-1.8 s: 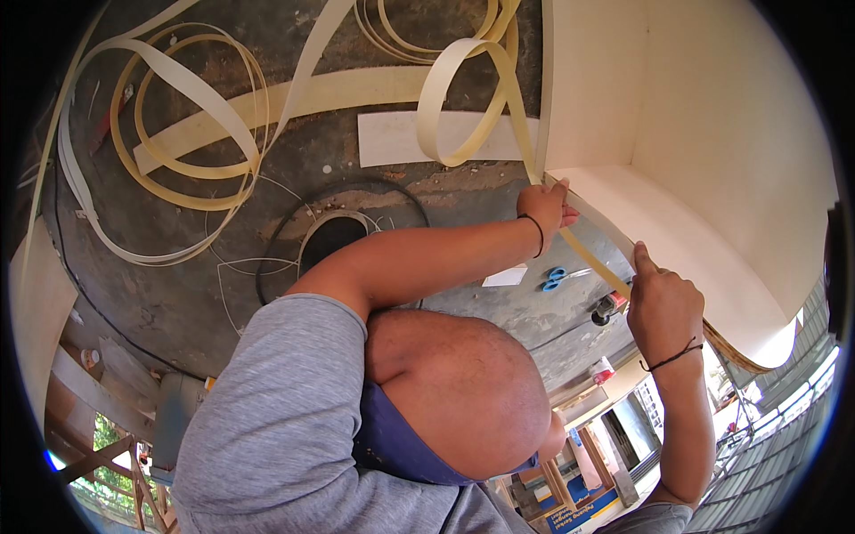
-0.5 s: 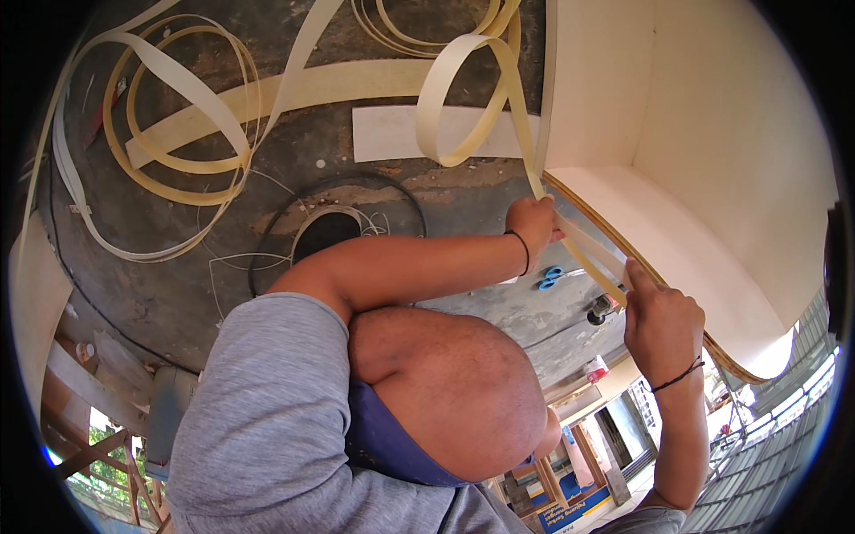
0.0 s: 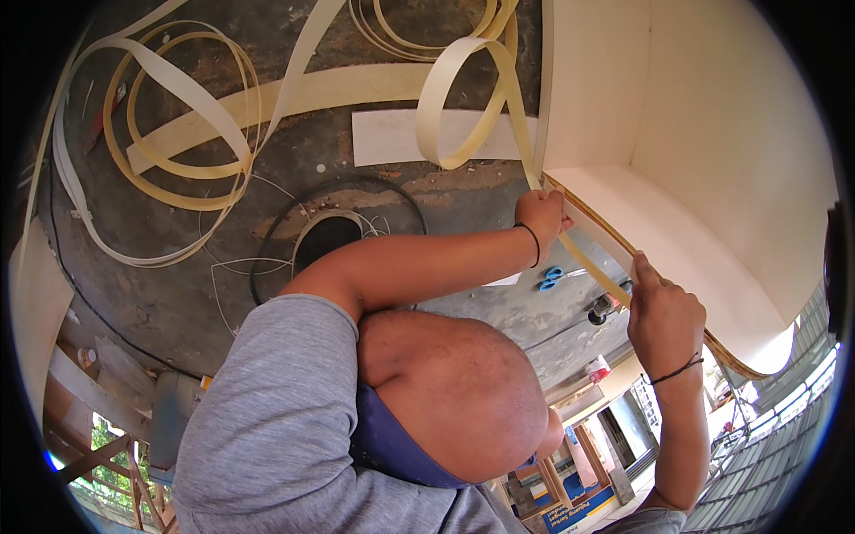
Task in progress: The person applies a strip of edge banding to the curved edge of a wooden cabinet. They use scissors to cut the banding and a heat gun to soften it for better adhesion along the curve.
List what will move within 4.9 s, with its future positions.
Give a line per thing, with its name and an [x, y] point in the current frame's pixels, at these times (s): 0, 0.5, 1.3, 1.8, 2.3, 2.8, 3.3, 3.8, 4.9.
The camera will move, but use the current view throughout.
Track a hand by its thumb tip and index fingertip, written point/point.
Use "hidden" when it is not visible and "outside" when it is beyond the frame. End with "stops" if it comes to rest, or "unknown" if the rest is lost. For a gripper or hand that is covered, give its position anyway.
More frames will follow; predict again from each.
left hand: [559, 188]/[564, 201] [562, 182]/[564, 197] [571, 187]/[570, 199] [591, 198]/[570, 195] [589, 204]/[544, 188] [580, 217]/[541, 187] [568, 218]/[544, 186] [553, 196]/[543, 186] [584, 190]/[564, 201]
right hand: [639, 297]/[643, 256] [637, 293]/[639, 251] [630, 289]/[631, 249] [632, 285]/[633, 248] [630, 285]/[632, 250] [628, 273]/[635, 256] [620, 258]/[629, 258] [623, 260]/[626, 253] [618, 259]/[621, 252]

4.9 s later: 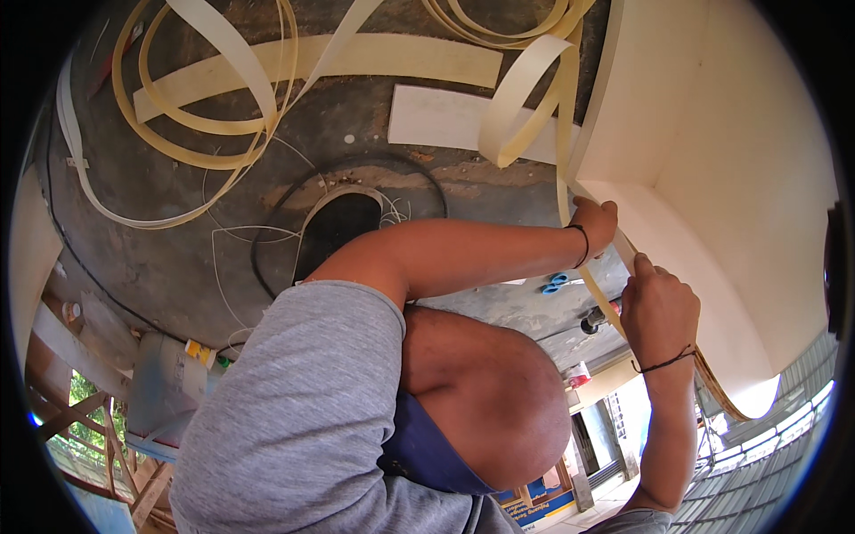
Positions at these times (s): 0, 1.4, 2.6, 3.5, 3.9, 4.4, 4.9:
long cream edge banding strip: [600, 296] [595, 283] [649, 311] [664, 288] [639, 245] [686, 383] [672, 381]
left hand: [610, 205]/[586, 211] [583, 208]/[590, 201] [574, 198]/[581, 186] [593, 216]/[615, 202] [530, 199]/[562, 174] [547, 266]/[561, 255] [552, 311]/[551, 297]
right hand: [639, 284]/[642, 277] [645, 286]/[648, 276] [665, 391]/[656, 395] [687, 397]/[691, 377] [676, 407]/[659, 401] [673, 402]/[661, 382] [665, 406]/[667, 390]

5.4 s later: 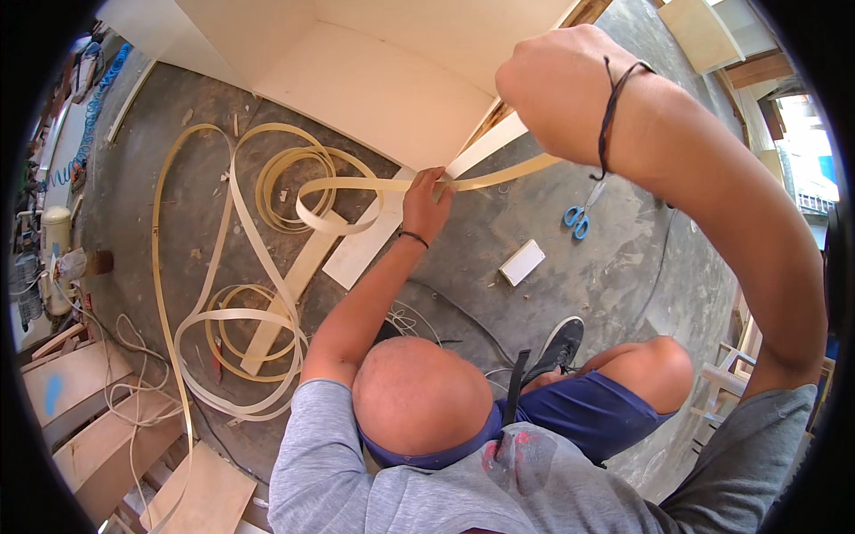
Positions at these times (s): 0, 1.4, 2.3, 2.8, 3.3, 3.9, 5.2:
long cream edge banding strip: [492, 142] [488, 131] [499, 113] [515, 77] [496, 80] [532, 35] [497, 49]
left hand: [452, 188]/[442, 171] [480, 159]/[466, 140] [486, 131]/[488, 112] [504, 101]/[494, 87] [470, 112]/[464, 104] [497, 57]/[490, 44] [459, 301]/[454, 299]
right hand: [556, 102]/[553, 103] [549, 99]/[550, 103] [534, 92]/[536, 81] [563, 50]/[565, 36] [553, 23]/[553, 0] [579, 7]/outside [698, 8]/[698, 13]

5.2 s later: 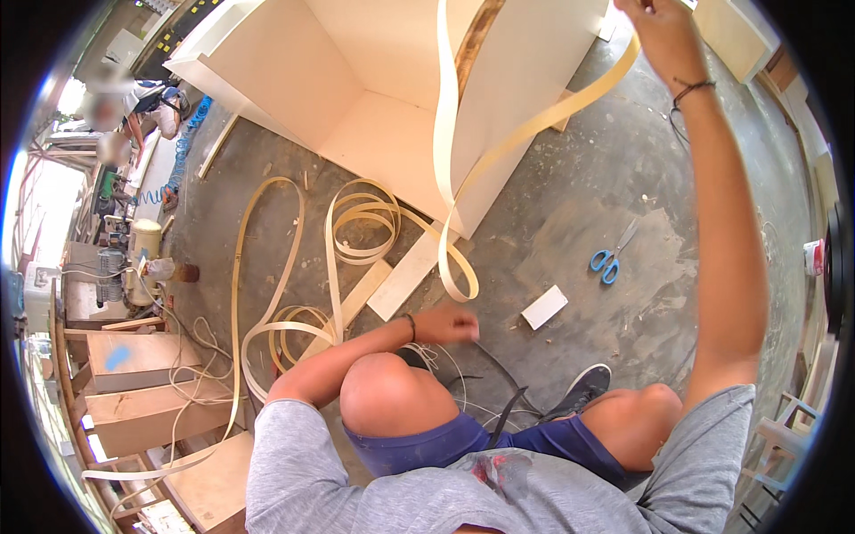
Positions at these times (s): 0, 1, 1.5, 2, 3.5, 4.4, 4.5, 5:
long cream edge banding strip: [445, 120] outside [411, 8] [340, 10] [353, 68] outside [435, 2] [478, 18]
left hand: [466, 336]/[465, 335] [57, 146]/[63, 128] unknown
right hand: outside/[627, 1] outside unknown

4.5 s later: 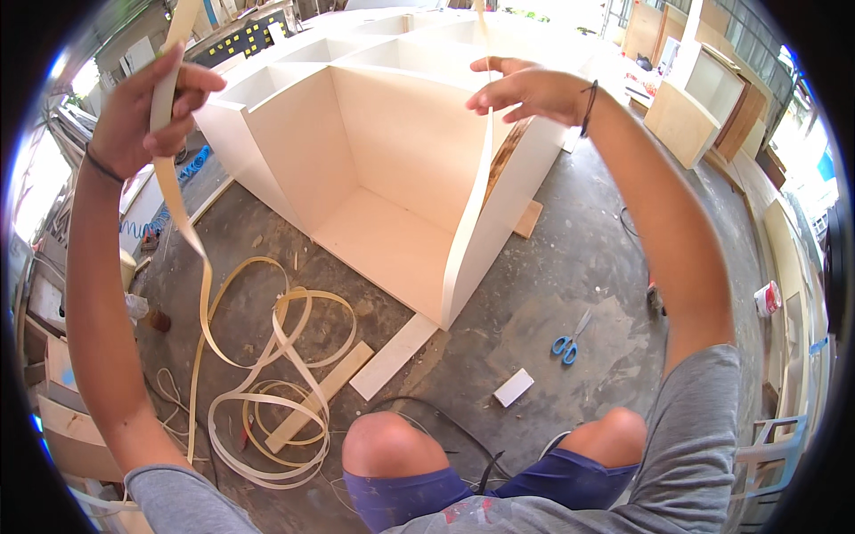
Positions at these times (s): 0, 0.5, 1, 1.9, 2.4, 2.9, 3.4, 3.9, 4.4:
long cream edge banding strip: [486, 147] [494, 151] [483, 108] [273, 175] [256, 205] [479, 146] [502, 151] [501, 148] [509, 150]
left hand: [176, 43]/[219, 80] [210, 43]/[175, 32] [470, 213]/[438, 176] [474, 246]/[460, 227] [474, 248]/[457, 223] [463, 256]/[450, 235] [466, 257]/[450, 236] [458, 243]/[458, 234] [468, 226]/[468, 215]
right hand: [476, 93]/[474, 75] [501, 88]/[500, 91] [510, 61]/[505, 62] [375, 172]/[371, 155] [347, 234]/[346, 204] [494, 68]/[495, 69] [528, 68]/[534, 75] [527, 72]/[532, 80] [531, 85]/[525, 88]

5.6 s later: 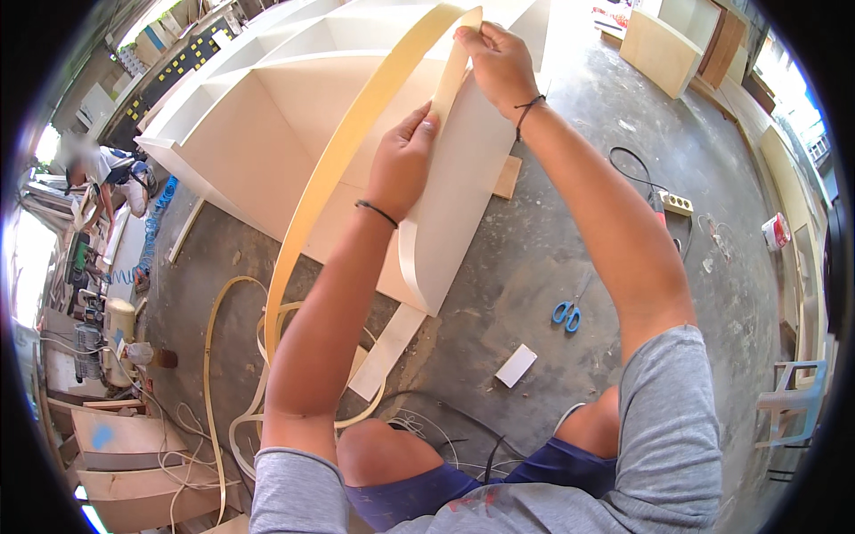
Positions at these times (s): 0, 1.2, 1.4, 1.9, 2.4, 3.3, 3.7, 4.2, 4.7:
long cream edge banding strip: [454, 69] [149, 269] [149, 286] [338, 256] [397, 176] [421, 141] [435, 102] [450, 103] [453, 106]
left hand: [440, 117]/[436, 108] [387, 266]/[386, 270] [369, 287]/[371, 289] [389, 289]/[375, 272] [437, 285]/[419, 278] [428, 265]/[413, 254] [429, 228]/[408, 214] stops
right hand: [459, 31]/[458, 39] [218, 275]/[198, 254] [221, 295]/[208, 272] [178, 217]/[204, 190] [318, 20]/[347, 18] outside/[432, 15] [440, 10]/[454, 26] [458, 25]/[469, 41] [468, 40]/[482, 58]

